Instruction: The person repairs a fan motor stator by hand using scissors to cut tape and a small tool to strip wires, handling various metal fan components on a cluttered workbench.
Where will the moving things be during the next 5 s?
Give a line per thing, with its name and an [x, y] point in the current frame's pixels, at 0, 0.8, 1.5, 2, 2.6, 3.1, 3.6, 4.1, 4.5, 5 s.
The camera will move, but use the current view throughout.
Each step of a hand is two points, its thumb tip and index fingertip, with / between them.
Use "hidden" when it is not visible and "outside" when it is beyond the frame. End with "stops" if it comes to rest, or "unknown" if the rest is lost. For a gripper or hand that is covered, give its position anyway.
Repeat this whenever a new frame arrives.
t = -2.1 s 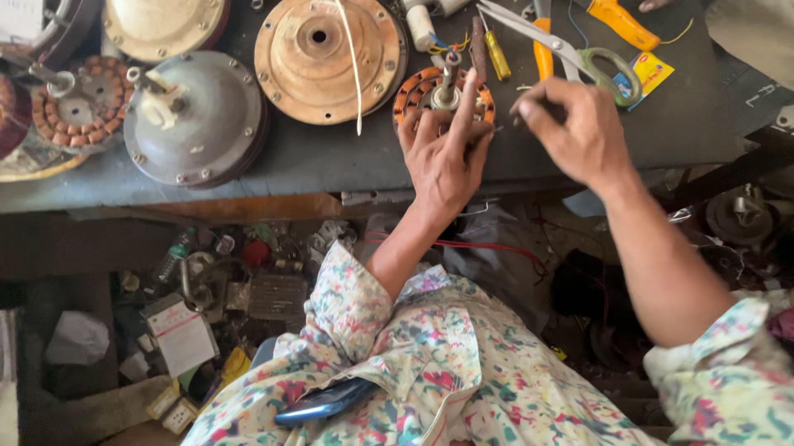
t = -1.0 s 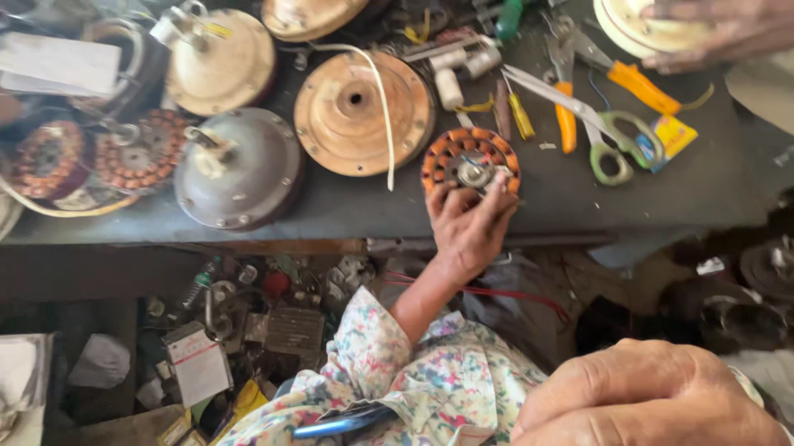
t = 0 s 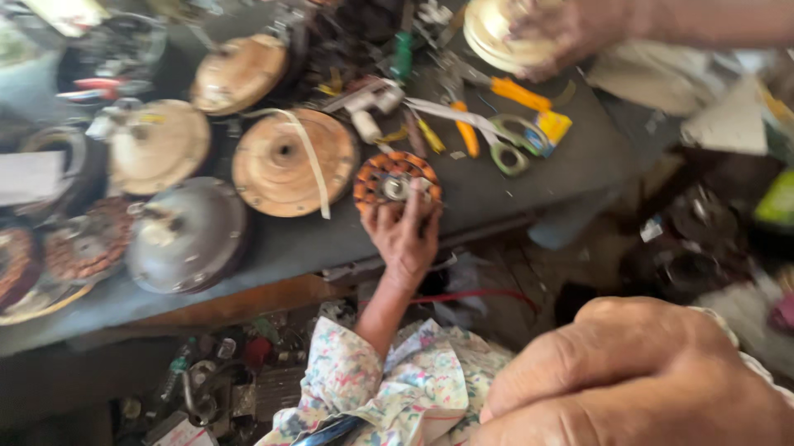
fan motor stator with copper windings: [396, 190] [395, 212] [425, 199] stops
left hand: [436, 206]/[413, 180] [431, 231]/[405, 208] [462, 220]/[454, 196] stops
right hand: outside [479, 268]/[479, 260] [470, 223]/[472, 215] [474, 218]/[477, 221] [473, 222]/[477, 212] [470, 216]/[473, 217] [471, 219]/[474, 210] [472, 215]/[472, 216] [477, 214]/[479, 206] [471, 215]/[474, 216]

